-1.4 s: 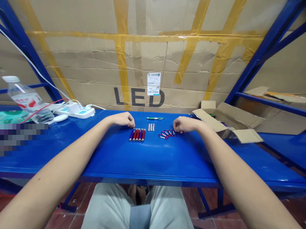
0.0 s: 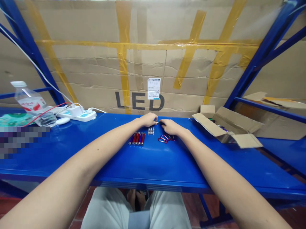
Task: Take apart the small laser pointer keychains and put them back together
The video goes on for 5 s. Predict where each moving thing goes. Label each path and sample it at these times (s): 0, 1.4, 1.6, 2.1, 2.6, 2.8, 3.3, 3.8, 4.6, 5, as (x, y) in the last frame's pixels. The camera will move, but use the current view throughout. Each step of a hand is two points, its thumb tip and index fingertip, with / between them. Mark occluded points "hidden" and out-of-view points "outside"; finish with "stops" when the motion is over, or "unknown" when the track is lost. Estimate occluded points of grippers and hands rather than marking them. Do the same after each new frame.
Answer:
green laser pointer body: (156, 122) (145, 122) (145, 120) (147, 121) (147, 121) (147, 121) (127, 126) (124, 137) (127, 140) (127, 140)
green carabiner clip: (162, 123) (161, 122) (160, 120) hidden hidden hidden (164, 119) (163, 121) (157, 125) (154, 123)
silver end cap: hidden (158, 123) (158, 121) (154, 123) (155, 123) (155, 121) (161, 120) (160, 122) (152, 125) (152, 122)
left hand: (157, 123)/(156, 123) (146, 124)/(148, 125) (146, 123)/(147, 122) (148, 124)/(152, 125) (148, 125)/(152, 127) (148, 124)/(152, 125) (127, 128)/(126, 127) (126, 135)/(126, 134) (148, 124)/(149, 121) (151, 124)/(152, 123)
right hand: (162, 125)/(158, 124) (159, 124)/(160, 124) (159, 122)/(160, 122) (155, 124)/(158, 124) (156, 124)/(159, 124) (156, 122)/(159, 122) (162, 122)/(165, 122) (162, 124)/(164, 124) (152, 125)/(155, 125) (152, 126)/(149, 123)

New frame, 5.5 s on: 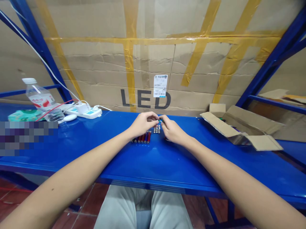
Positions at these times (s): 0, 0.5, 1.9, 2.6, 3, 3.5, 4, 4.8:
green carabiner clip: (161, 119) (171, 116) (188, 138) stops
silver end cap: (159, 118) (153, 115) (137, 127) (137, 129) stops
left hand: (158, 123)/(160, 120) (151, 119)/(155, 116) (137, 126)/(138, 126) (135, 128)/(135, 130) (135, 125)/(136, 127) (132, 123)/(133, 123) (133, 123)/(133, 123) (139, 122)/(139, 123)
right hand: (161, 123)/(156, 121) (170, 119)/(168, 116) (193, 137)/(193, 138) (190, 137)/(193, 139) (188, 129)/(190, 132) (186, 126)/(185, 127) (185, 126)/(185, 127) (182, 120)/(180, 122)

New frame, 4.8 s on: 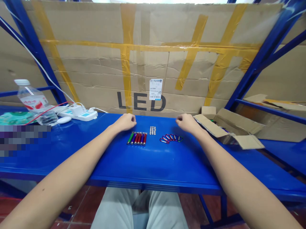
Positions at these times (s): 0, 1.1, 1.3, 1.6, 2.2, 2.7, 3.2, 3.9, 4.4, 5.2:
red laser pointer body: (145, 139) (161, 133) (168, 123) (165, 125) (165, 125) (164, 127) (164, 127) (162, 127) (161, 123) (164, 124)
left hand: (136, 124)/(135, 125) (144, 121)/(145, 122) (149, 122)/(152, 123) (156, 125)/(154, 125) (153, 126)/(154, 125) (152, 125)/(152, 125) (148, 124)/(147, 123) (147, 125)/(148, 125) (158, 120)/(161, 119) (146, 125)/(149, 126)
right hand: (176, 122)/(175, 124) (164, 138)/(164, 137) (168, 128)/(167, 124) (167, 129)/(163, 122) (167, 129)/(163, 124) (167, 131)/(163, 125) (166, 130)/(162, 125) (165, 131)/(163, 128) (165, 127)/(162, 125) (167, 128)/(162, 125)

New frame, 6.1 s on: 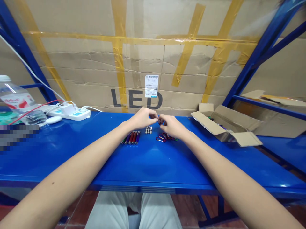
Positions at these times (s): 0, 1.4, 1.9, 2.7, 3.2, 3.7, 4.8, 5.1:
silver end cap: (139, 126) (139, 126) (139, 126) (154, 116) (156, 117) (156, 118) (156, 118) hidden
left hand: (157, 120)/(159, 121) (156, 117)/(158, 117) (141, 119)/(145, 118) (154, 116)/(154, 118) (156, 117)/(156, 119) (156, 118)/(156, 119) (156, 117)/(157, 119) (158, 124)/(163, 115)
right hand: (163, 125)/(160, 124) (160, 124)/(158, 123) (160, 123)/(159, 122) (159, 119)/(154, 119) (160, 119)/(160, 120) (157, 119)/(158, 122) (157, 119)/(157, 122) (156, 117)/(157, 117)

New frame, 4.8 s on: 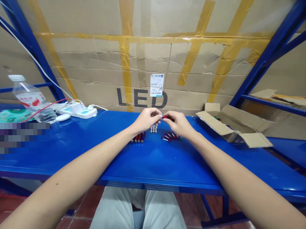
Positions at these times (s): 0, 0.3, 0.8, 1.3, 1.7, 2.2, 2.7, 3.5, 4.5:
left hand: (162, 116)/(162, 118) (163, 123)/(169, 114) (164, 119)/(169, 113) (161, 113)/(163, 114) (161, 115)/(161, 117) (163, 116)/(163, 117) (162, 116)/(163, 118) (164, 116)/(164, 117) (163, 115)/(161, 117)

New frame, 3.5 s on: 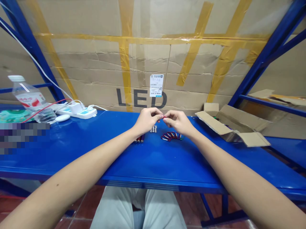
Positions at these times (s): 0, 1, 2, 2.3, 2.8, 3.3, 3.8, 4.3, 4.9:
red laser pointer body: (164, 117) (166, 117) (164, 118) (167, 120) (169, 123) (167, 119) (161, 119) (152, 109) (150, 117)
red carabiner clip: (165, 138) (165, 138) (165, 138) (165, 138) (165, 138) (165, 138) (165, 138) (164, 137) (165, 118)
silver end cap: hidden (161, 116) hidden hidden hidden hidden hidden (150, 103) (154, 117)
left hand: (163, 116)/(164, 118) (163, 115)/(161, 118) (163, 117)/(163, 119) (164, 118)/(166, 120) (168, 119)/(168, 123) (167, 129)/(171, 113) (161, 127)/(166, 112) (159, 116)/(153, 103) (154, 117)/(151, 113)
right hand: (162, 119)/(164, 121) (164, 119)/(164, 117) (163, 118)/(166, 121) (166, 121)/(167, 122) (168, 123)/(168, 123) (164, 113)/(163, 114) (162, 113)/(159, 114) (166, 138)/(166, 140) (164, 119)/(162, 115)

